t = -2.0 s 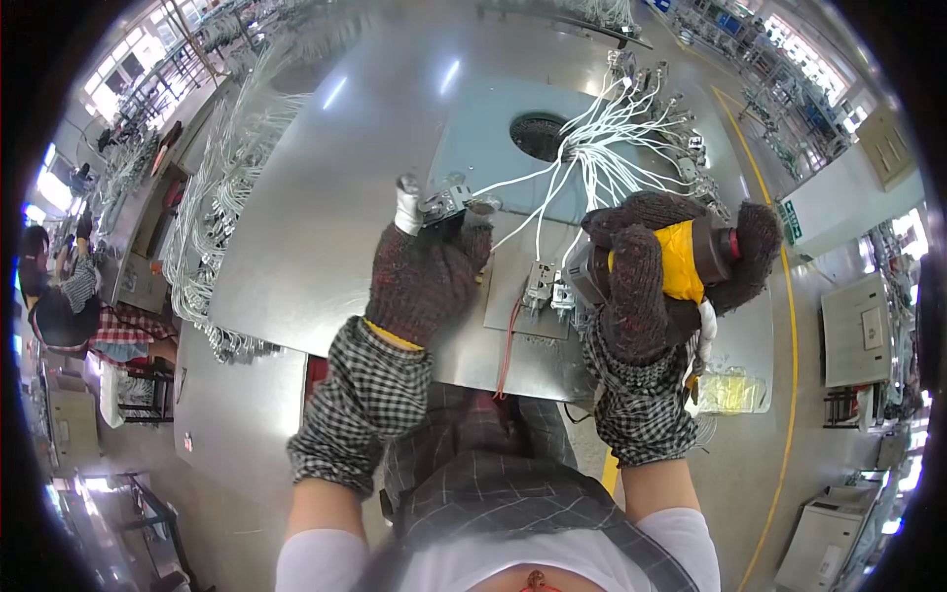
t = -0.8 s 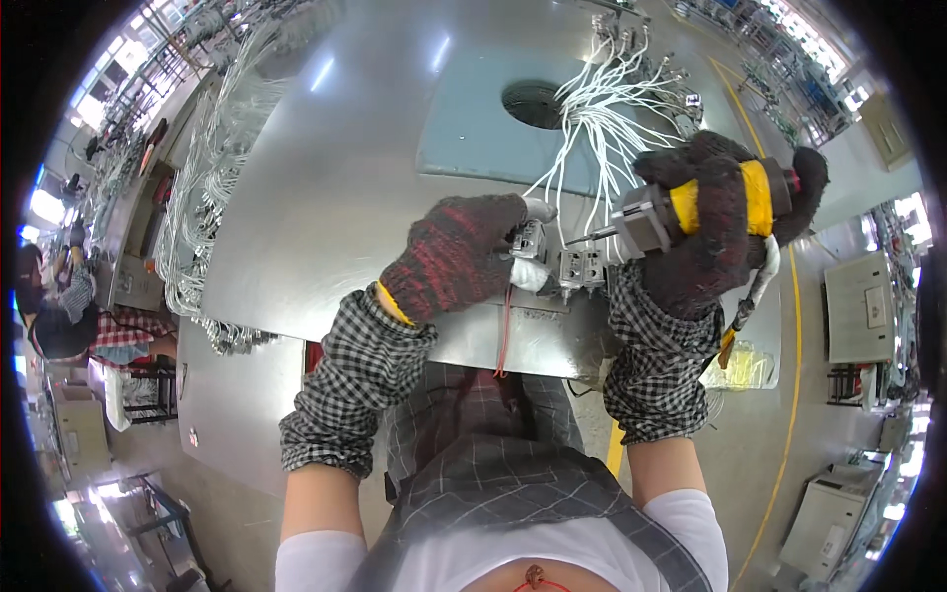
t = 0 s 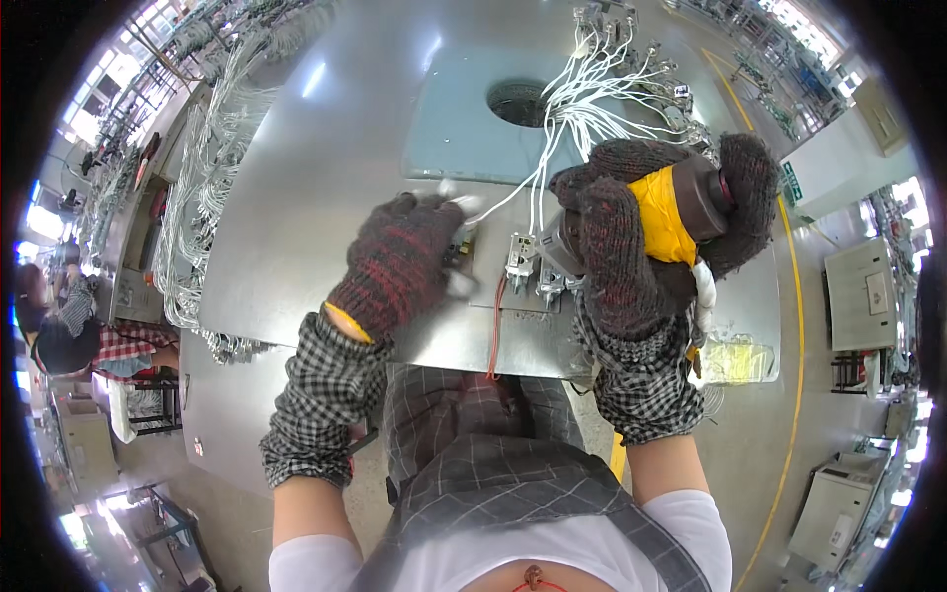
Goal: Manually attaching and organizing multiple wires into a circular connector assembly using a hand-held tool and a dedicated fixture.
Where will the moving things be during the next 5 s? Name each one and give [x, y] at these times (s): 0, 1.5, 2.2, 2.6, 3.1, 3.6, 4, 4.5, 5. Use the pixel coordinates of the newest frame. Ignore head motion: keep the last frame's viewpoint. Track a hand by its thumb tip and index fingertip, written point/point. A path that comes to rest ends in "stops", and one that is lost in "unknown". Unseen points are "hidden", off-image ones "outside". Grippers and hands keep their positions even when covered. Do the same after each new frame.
electric screwdriver with yellow tape: [656, 216] [655, 201] [653, 198] [786, 228] [804, 286] [774, 227] [761, 184] [791, 203] [716, 209]
large bundle of white-wired metal switches: [610, 121] [610, 121] [610, 121] [624, 180] [667, 206] [237, 314] [232, 449] [230, 341] [192, 329]
metal switch with white lead: [521, 255] [521, 255] [521, 255] [546, 289] hidden hidden hidden hidden hidden
metal switch with white lead: [459, 244] [517, 250] [520, 252] [510, 275] [528, 309] hidden hidden hidden hidden
left hand: [480, 263]/[473, 207] [534, 286]/[526, 227] [534, 295]/[522, 225] [568, 137]/[566, 155] [672, 134]/[674, 118] [71, 367]/[54, 325] [173, 453]/[172, 434] [160, 334]/[157, 336] [585, 104]/[615, 100]
right hand: [616, 198]/[758, 151] [647, 163]/[755, 127] [620, 175]/[731, 123] [824, 229]/[825, 202] [831, 294]/[836, 272] [797, 226]/[791, 214] [777, 165]/[766, 161] [803, 180]/[790, 162] [732, 187]/[724, 150]

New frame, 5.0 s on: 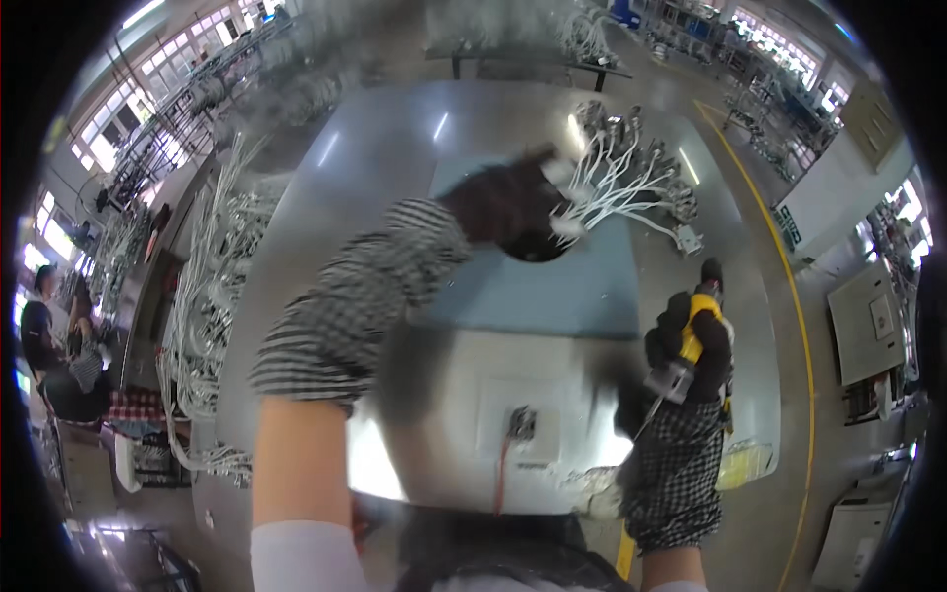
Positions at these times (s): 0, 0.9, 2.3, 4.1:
electric screwdriver with yellow tape: [691, 337] [723, 314] [717, 390] [716, 406]
small bundle of white-wired metal switches: [618, 185] [453, 175] [445, 253] [445, 253]
metal switch with white lead: hidden hidden [561, 403] [526, 394]
left hand: [559, 230]/[591, 221] [535, 218]/[521, 200] [564, 424]/[564, 378] [531, 392]/[529, 358]
right hand: [708, 315]/[703, 266] [732, 300]/[723, 255] [719, 384]/[818, 315] [740, 414]/[818, 324]

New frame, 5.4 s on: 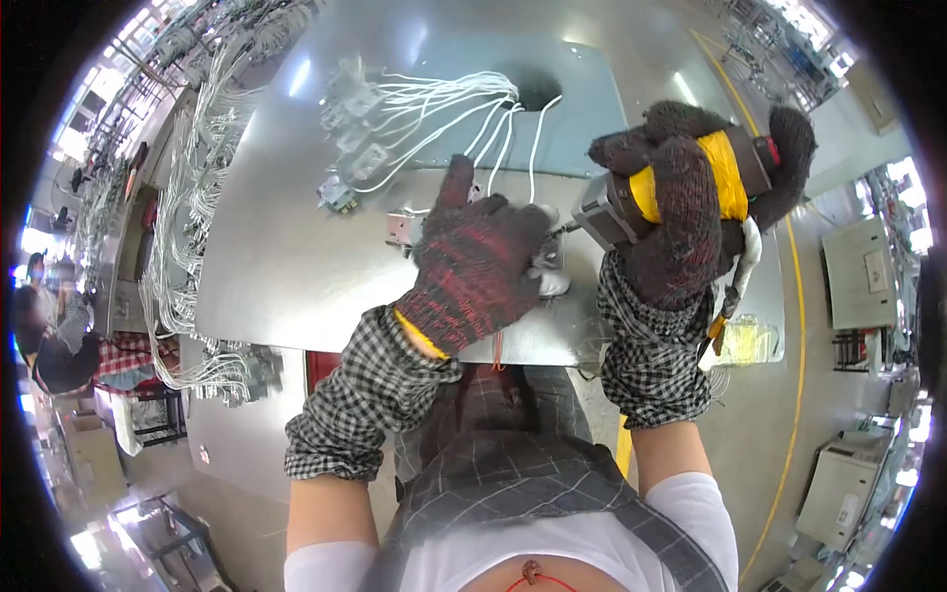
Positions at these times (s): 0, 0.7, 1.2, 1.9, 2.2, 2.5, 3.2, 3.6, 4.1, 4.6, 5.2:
electric screwdriver with yellow tape: [684, 185] [682, 184] [674, 191] [655, 199] [661, 186] [708, 178] [684, 188] [676, 174] [661, 180] [655, 180] [716, 182]
metal switch with white lead: hidden [463, 193] [463, 193] [455, 188] [486, 223] [532, 220] [531, 238] [523, 228] [526, 241] [526, 241] [550, 232]
metal switch with white lead: hidden hidden hidden hidden hidden hidden hidden hidden [469, 240] [423, 195] [508, 222]
left hand: [559, 280]/[540, 222] [555, 269]/[535, 214] [550, 274]/[531, 213] [470, 211]/[461, 165] [508, 265]/[507, 196] [552, 265]/[543, 189] [549, 289]/[521, 224] [546, 275]/[521, 211] [485, 299]/[489, 202] [374, 183]/[430, 172] [544, 272]/[526, 195]
right hand: [677, 152]/[769, 110] [674, 147]/[772, 115] [661, 163]/[761, 115] [604, 186]/[696, 129] [610, 177]/[713, 114] [712, 153]/[793, 118] [677, 163]/[763, 123] [664, 136]/[749, 94] [594, 177]/[708, 100] [628, 162]/[733, 103] [750, 157]/[814, 126]

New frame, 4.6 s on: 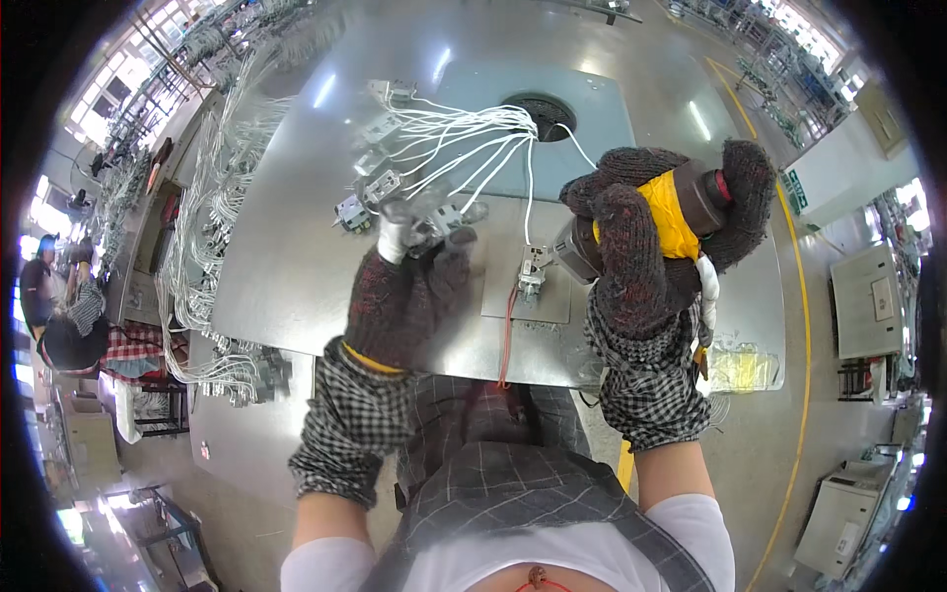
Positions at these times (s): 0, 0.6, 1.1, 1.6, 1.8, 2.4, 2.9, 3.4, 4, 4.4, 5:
electric screwdriver with yellow tape: [651, 218] [708, 219] [702, 213] [655, 230] [654, 221] [698, 223] [688, 218] [679, 221] [654, 225] stops
small bundle of white-wired metal switches: [426, 141] [426, 141] [426, 141] [426, 141] [426, 141] [426, 141] [426, 141] [426, 141] [426, 141] [436, 161] [446, 166]
metal switch with white lead: [534, 265] [558, 261] hidden hidden hidden [594, 277] hidden hidden hidden hidden hidden
metal switch with white lead: [445, 221] [519, 249] [535, 253] [532, 265] [533, 267] [533, 267] hidden hidden hidden hidden hidden
metal switch with white lead: [417, 242] [417, 242] [417, 242] [417, 242] [427, 231] [491, 269] [528, 259] stops
left hand: [401, 206]/[451, 198] [550, 297]/[538, 225] [553, 298]/[549, 235] [541, 304]/[526, 238] [467, 271]/[459, 212] [513, 285]/[510, 232] [533, 295]/[533, 238] [542, 300]/[542, 243] [512, 250]/[506, 180] [409, 158]/[398, 141] [459, 180]/[443, 140]
right hand: [626, 201]/[728, 145] [737, 196]/[805, 162] [701, 183]/[801, 162] [637, 171]/[614, 159] [624, 182]/[700, 134] [696, 192]/[788, 154] [665, 189]/[772, 150] [663, 183]/[772, 147] [604, 194]/[721, 143] [592, 200]/[712, 145] [634, 192]/[730, 150]

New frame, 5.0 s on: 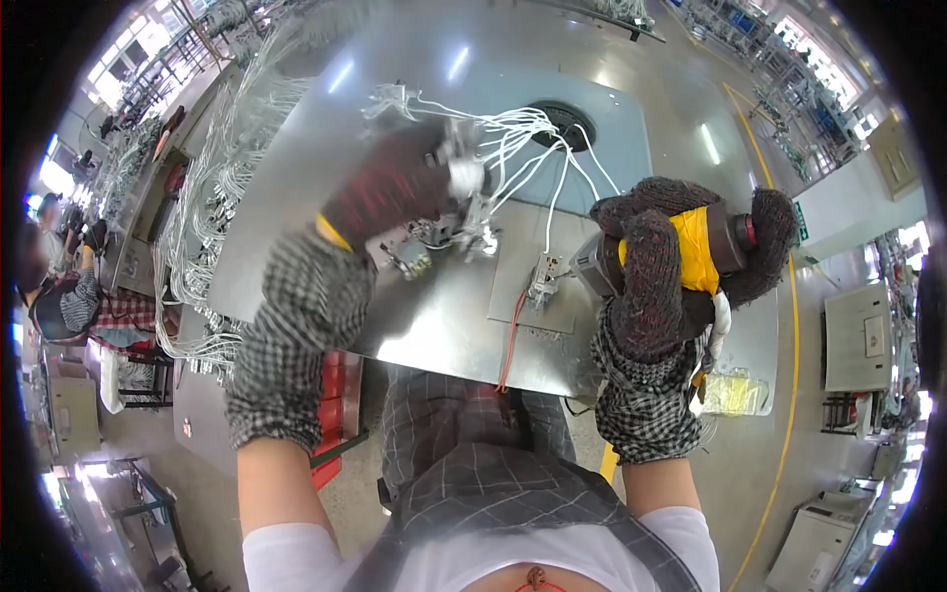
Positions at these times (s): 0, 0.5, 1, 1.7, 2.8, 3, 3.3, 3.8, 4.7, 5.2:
electric screwdriver with yellow tape: [673, 252] [678, 255] [673, 260] [673, 261] [699, 242] [679, 244] [679, 234] [674, 246] [689, 244] [744, 246]
small bundle of white-wired metal switches: [466, 163] [456, 147] [445, 142] [456, 146] stops
metal switch with white lead: hidden hidden [454, 213] [500, 235] [545, 269] [546, 276] [545, 274] [545, 274] [545, 274] [626, 279]
metal switch with white lead: hidden hidden hidden hidden hidden hidden [494, 261] [502, 253] [511, 248] [553, 264]
left hand: [480, 178]/[465, 136] [477, 240]/[491, 197] [399, 121]/[418, 87] [517, 273]/[512, 210] [554, 318]/[559, 247] [545, 325]/[555, 252] [495, 299]/[523, 224] [479, 260]/[494, 235] [529, 305]/[532, 234] [576, 306]/[583, 225]
right hand: [661, 213]/[754, 184] [660, 230]/[715, 183] [692, 236]/[716, 192] [627, 233]/[732, 192] [692, 212]/[787, 189] [658, 216]/[761, 184] [644, 206]/[756, 175] [629, 221]/[748, 185] [685, 214]/[782, 182] [763, 221]/[830, 204]

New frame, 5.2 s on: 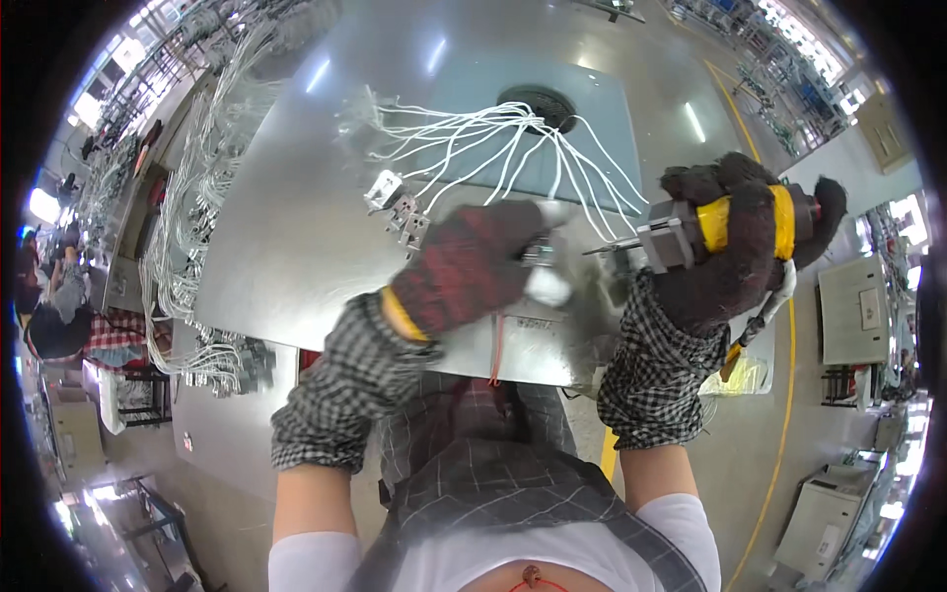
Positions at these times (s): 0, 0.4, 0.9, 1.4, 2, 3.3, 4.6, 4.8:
electric screwdriver with yellow tape: [735, 225] [689, 221] [668, 228] [660, 223] [651, 224] [694, 216] [667, 231] [666, 230]
metal switch with white lead: [539, 255] [527, 259] [537, 267] [578, 285] stops
metal switch with white lead: hidden hidden hidden hidden [467, 208] [521, 251] [534, 259] [534, 259]
left hand: [566, 295]/[568, 211] [533, 297]/[541, 228] [537, 310]/[545, 237] [446, 251]/[445, 208] [460, 188]/[471, 167] [546, 300]/[526, 231] [529, 317]/[521, 218] [450, 318]/[458, 242]
right hand: [754, 199]/[822, 178] [679, 184]/[776, 155] [653, 196]/[764, 159] [609, 194]/[738, 150] [586, 215]/[693, 155] [694, 187]/[774, 158] [639, 197]/[765, 160] [631, 194]/[754, 156]

